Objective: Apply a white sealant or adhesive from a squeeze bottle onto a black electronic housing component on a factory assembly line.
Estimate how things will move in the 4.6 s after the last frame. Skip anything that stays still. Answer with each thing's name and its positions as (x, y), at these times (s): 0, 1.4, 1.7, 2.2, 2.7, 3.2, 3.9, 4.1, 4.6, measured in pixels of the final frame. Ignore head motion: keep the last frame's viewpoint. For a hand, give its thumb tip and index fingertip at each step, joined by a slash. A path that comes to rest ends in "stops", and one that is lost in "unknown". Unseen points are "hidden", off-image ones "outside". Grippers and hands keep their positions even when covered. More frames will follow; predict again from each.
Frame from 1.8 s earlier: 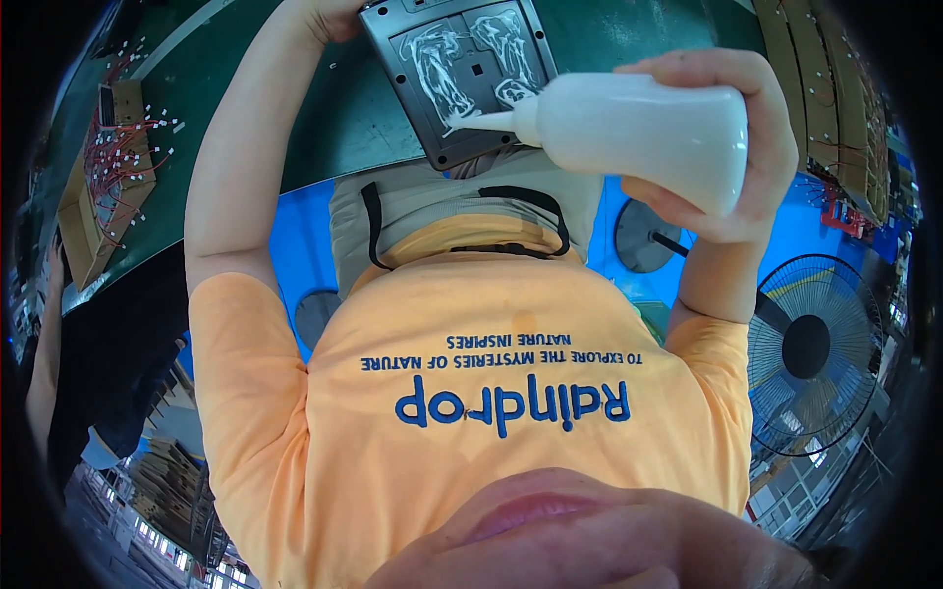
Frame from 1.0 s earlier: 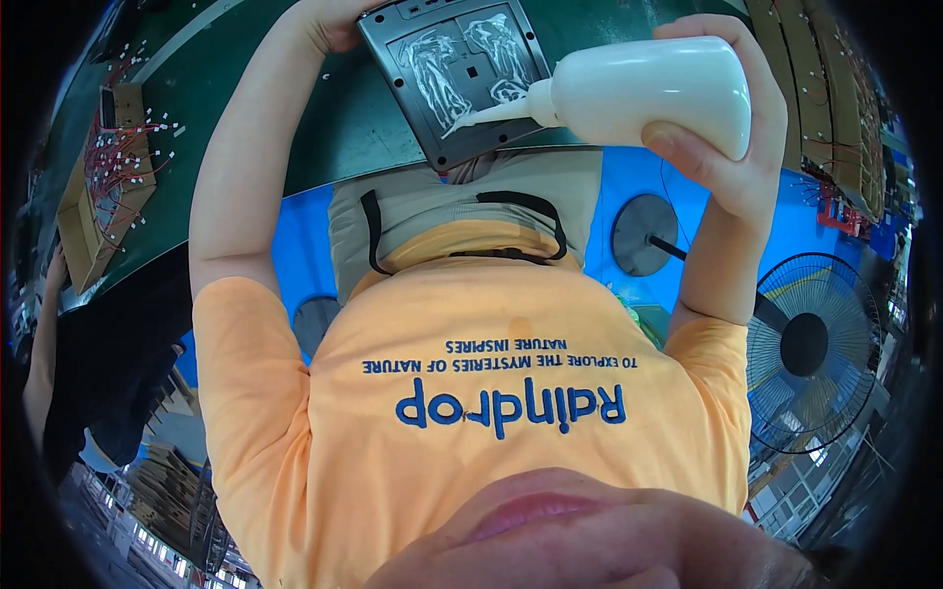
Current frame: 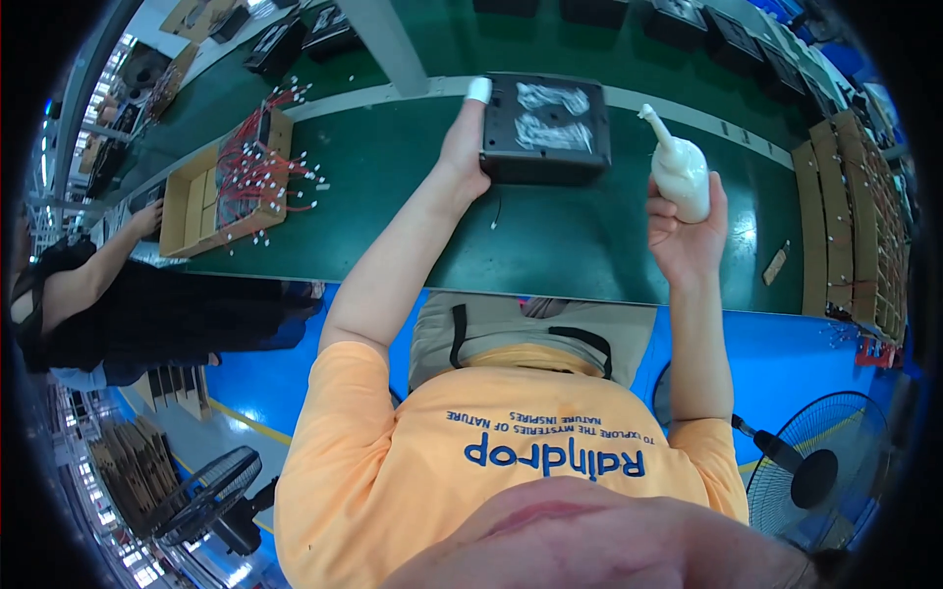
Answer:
white squeeze bottle: (679, 174) (721, 170) (719, 169) (720, 161) (713, 177) (581, 256) (570, 260) (572, 247) (553, 240)
black electronic housing: (544, 127) (379, 9) (379, 9) (379, 9) hidden hidden hidden hidden hidden
black electronic housing: hidden outside (501, 3) (535, 15) (518, 221) (494, 226) stops
left hand: (475, 84)/(508, 93) outside outside outside (417, 196)/(464, 192) (416, 224)/(454, 218) stops
right hand: (716, 175)/(668, 158) (745, 175)/(709, 153) (744, 172)/(708, 154) (746, 168)/(710, 145) (753, 196)/(708, 155) (568, 291)/(620, 213) (557, 285)/(602, 212) (555, 278)/(595, 204) (546, 271)/(574, 196)

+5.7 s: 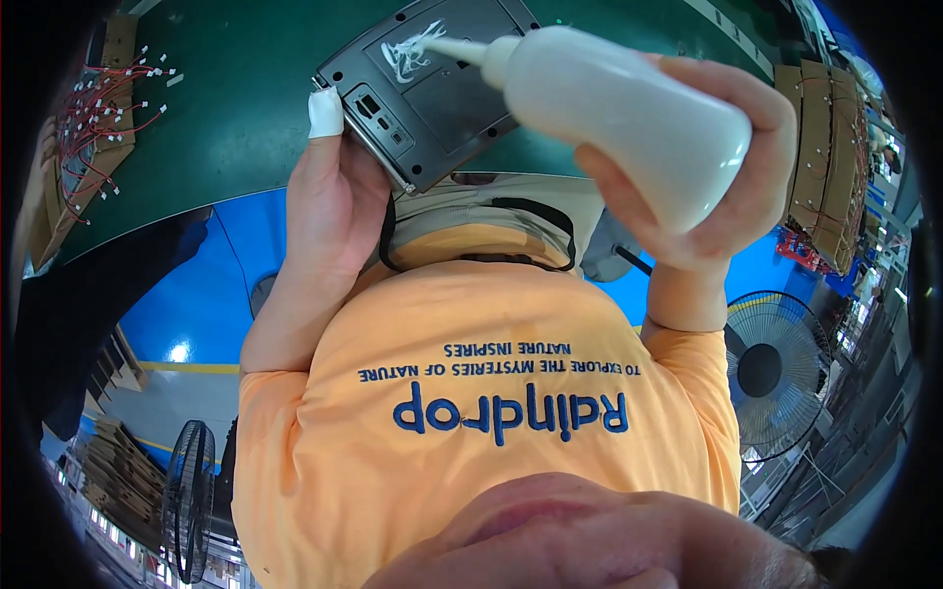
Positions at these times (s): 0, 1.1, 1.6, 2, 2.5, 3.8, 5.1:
white squeeze bottle: (622, 121) (598, 106) (659, 79) (665, 73) (683, 109) (745, 56) (690, 166)
black electronic housing: (433, 88) (430, 87) (443, 79) (444, 78) (444, 78) (434, 63) (524, 57)
left hand: (316, 97)/(375, 77) (320, 97)/(373, 77) (315, 95)/(371, 73) (315, 96)/(370, 72) (316, 94)/(370, 74) (299, 34)/(351, 26) outside
right hand: (585, 150)/(701, 66) (563, 130)/(660, 32) (617, 99)/(715, 51) (629, 94)/(724, 39) (647, 126)/(742, 56) (786, 86)/(757, 37) (643, 195)/(756, 148)

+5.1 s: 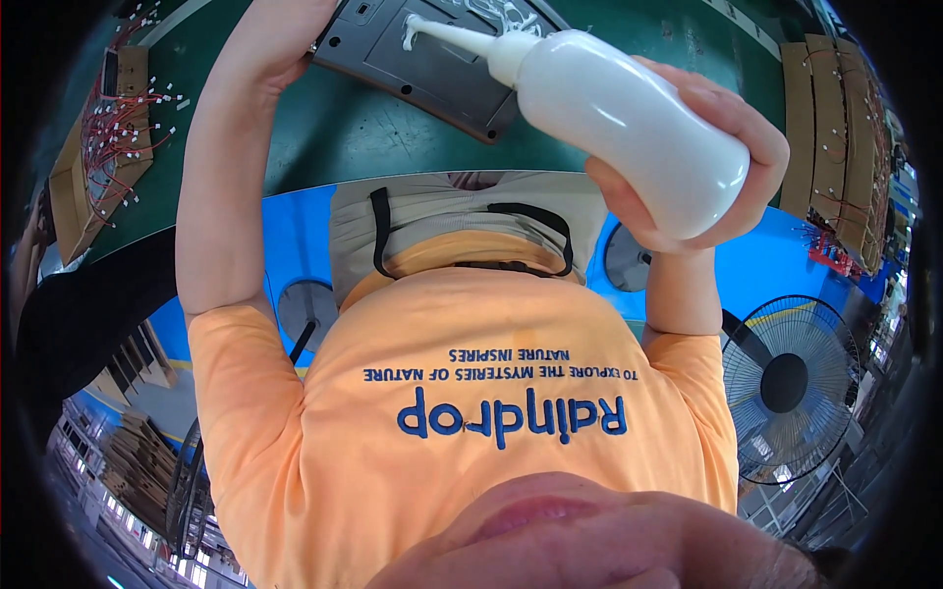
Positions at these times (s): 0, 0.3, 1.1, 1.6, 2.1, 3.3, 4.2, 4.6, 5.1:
white squeeze bottle: (626, 128) (616, 146) (609, 149) (647, 149) (626, 167) (648, 180) (641, 176) (642, 130) (622, 149)
black electronic housing: (439, 52) (438, 71) (448, 73) (450, 71) (450, 69) (459, 68) (459, 64) stops
right hand: (584, 172)/(703, 90) (582, 191)/(691, 98) (587, 197)/(679, 107) (609, 187)/(714, 114) (595, 206)/(683, 125) (630, 211)/(711, 138) (618, 196)/(694, 112) (600, 162)/(700, 70) (598, 188)/(684, 79)

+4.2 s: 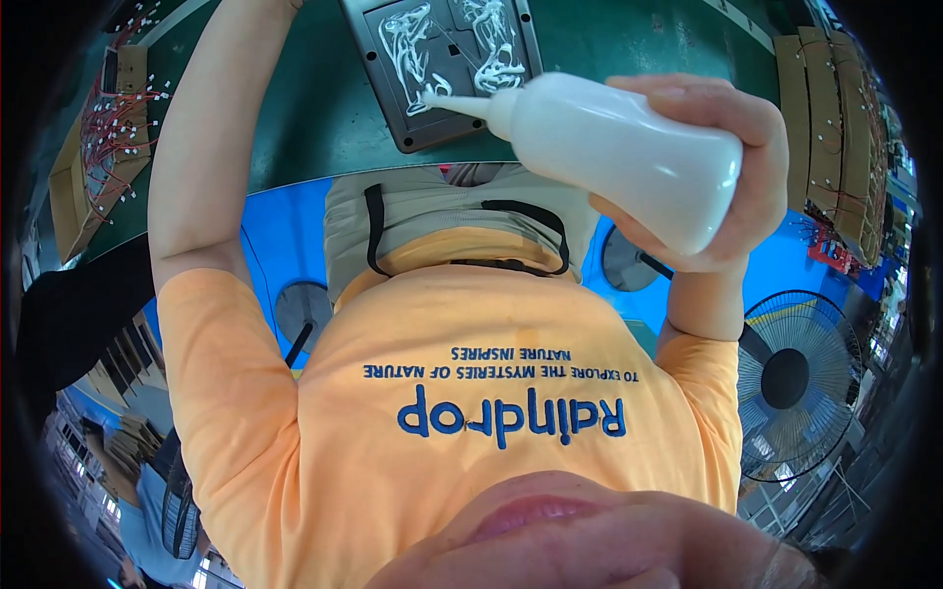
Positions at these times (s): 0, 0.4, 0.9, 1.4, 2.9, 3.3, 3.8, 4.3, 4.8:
white squeeze bottle: (623, 152) (619, 101) (598, 119) (641, 71) (725, 48) (703, 40) (692, 35) (691, 28) (695, 15)
black electronic housing: hidden hidden hidden hidden hidden hidden outside hidden (364, 93)
right hand: (602, 175)/(674, 84) (580, 139)/(671, 36) (578, 163)/(655, 44) (613, 121)/(695, 18) (757, 69)/(713, 23) (734, 56)/(695, 18) (726, 49)/(685, 18) (728, 47)/(689, 14) (746, 49)/(697, 4)

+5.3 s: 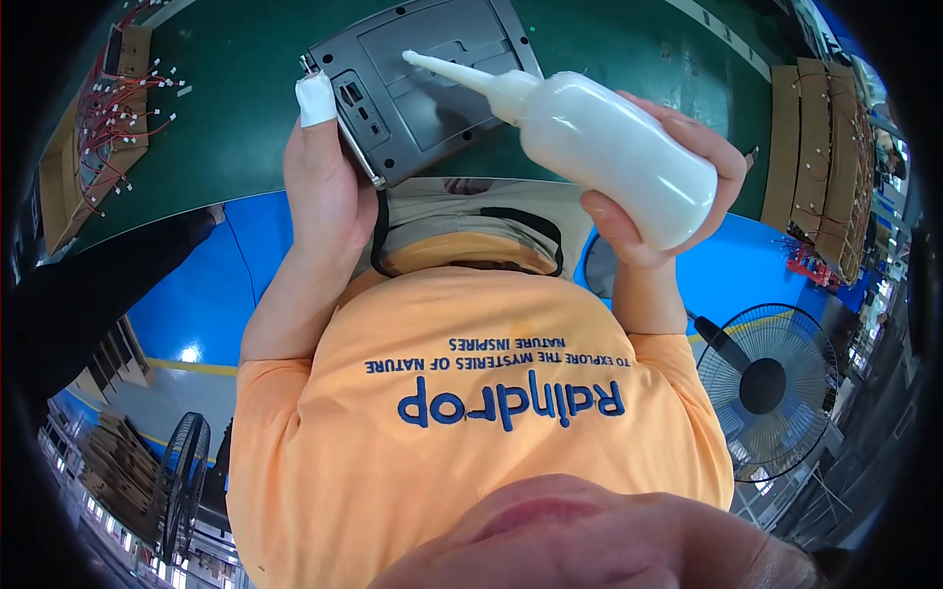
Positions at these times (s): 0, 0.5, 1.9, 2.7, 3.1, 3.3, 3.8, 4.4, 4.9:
white squeeze bottle: (614, 152) (598, 183) (621, 180) (646, 166) (657, 150) (665, 155) (666, 167) (637, 178) (649, 175)
black electronic housing: (424, 81) (430, 94) stops
left hand: (308, 84)/(361, 73) (318, 99)/(364, 83) (340, 115)/(369, 105) (332, 113)/(364, 93) (325, 114)/(360, 92) (321, 113)/(359, 89) (316, 112)/(355, 87) (322, 115)/(359, 88) (327, 111)/(360, 91)
right hand: (572, 199)/(690, 122) (560, 235)/(657, 158) (574, 223)/(667, 155) (594, 190)/(711, 144) (607, 167)/(720, 132) (616, 171)/(723, 140) (619, 181)/(727, 150) (591, 195)/(712, 155) (593, 205)/(713, 166)

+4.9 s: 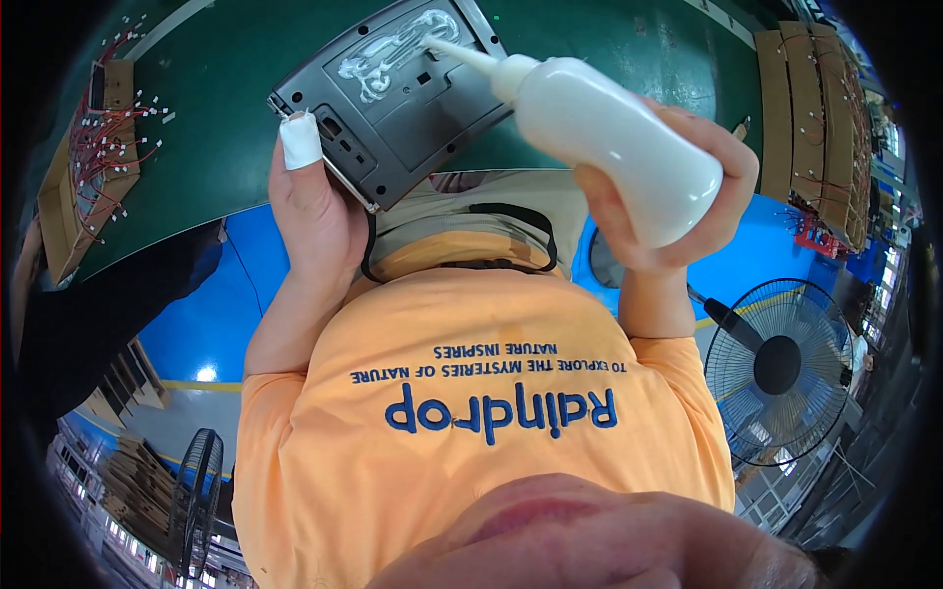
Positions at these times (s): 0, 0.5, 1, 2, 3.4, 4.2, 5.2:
white squeeze bottle: (616, 143) (621, 138) (645, 135) (663, 127) (602, 192) (604, 191) (628, 185)
black electronic housing: (398, 97) (400, 96) (402, 95) (386, 80) (407, 75) (440, 95) (449, 102)
right hand: (562, 183)/(683, 122) (571, 169)/(695, 112) (601, 156)/(709, 107) (699, 162)/(688, 94) (566, 236)/(669, 158) (569, 229)/(671, 152) (594, 219)/(681, 143)

